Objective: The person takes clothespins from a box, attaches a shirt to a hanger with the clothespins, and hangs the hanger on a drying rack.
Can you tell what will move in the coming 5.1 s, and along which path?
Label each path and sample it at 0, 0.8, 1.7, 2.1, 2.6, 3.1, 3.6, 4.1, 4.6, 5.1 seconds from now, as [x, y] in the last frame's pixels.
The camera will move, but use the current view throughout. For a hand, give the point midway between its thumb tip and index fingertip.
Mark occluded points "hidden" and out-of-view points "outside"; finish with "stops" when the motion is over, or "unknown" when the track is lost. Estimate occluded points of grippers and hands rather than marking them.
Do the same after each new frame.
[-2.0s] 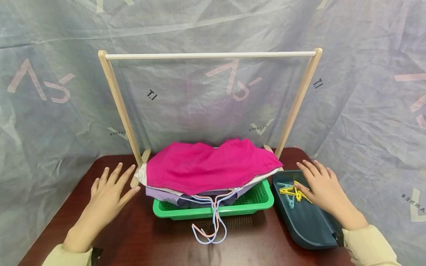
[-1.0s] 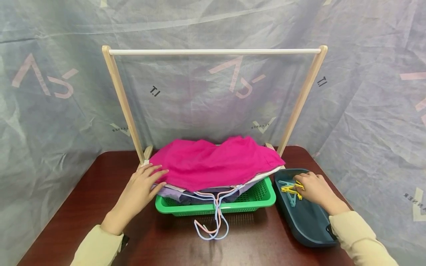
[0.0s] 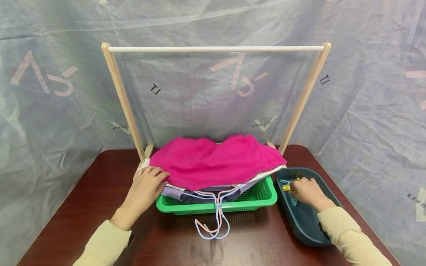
light blue clothespin: [294, 201] [294, 201] hidden hidden [301, 178] [301, 172] [293, 161] [283, 156] [270, 154] [261, 152]
left hand: [169, 179] [170, 180] [167, 175] [167, 175] [167, 169] [166, 162] [167, 159] [167, 157] stops
right hand: [293, 195] [291, 196] [296, 185] [300, 184] [303, 181] [301, 170] [296, 162] [289, 155] [279, 151] [269, 148]

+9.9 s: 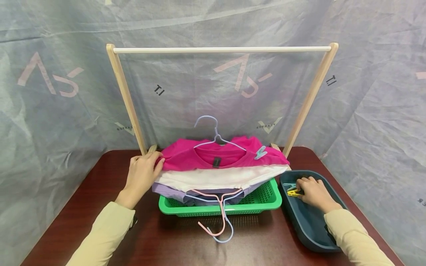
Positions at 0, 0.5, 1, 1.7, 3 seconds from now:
yellow clothespin: [294, 193] [294, 193] [297, 191] [304, 183] [282, 152]
right hand: [299, 195] [300, 195] [302, 194] [303, 184] [282, 152]

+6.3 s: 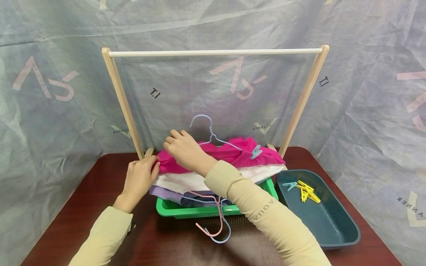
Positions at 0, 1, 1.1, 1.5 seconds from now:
right hand: [172, 149] [175, 152] [175, 151] [184, 150]

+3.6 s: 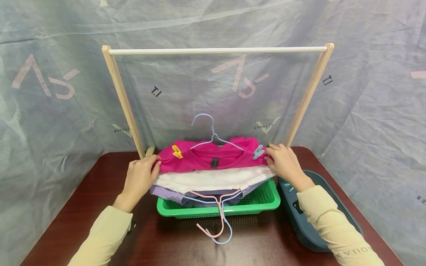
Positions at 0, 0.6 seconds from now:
left hand: [160, 162] [161, 152]

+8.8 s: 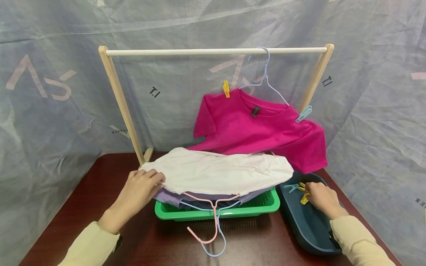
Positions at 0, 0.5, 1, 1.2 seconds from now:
left hand: [162, 184] [162, 182] [162, 177] [162, 176]

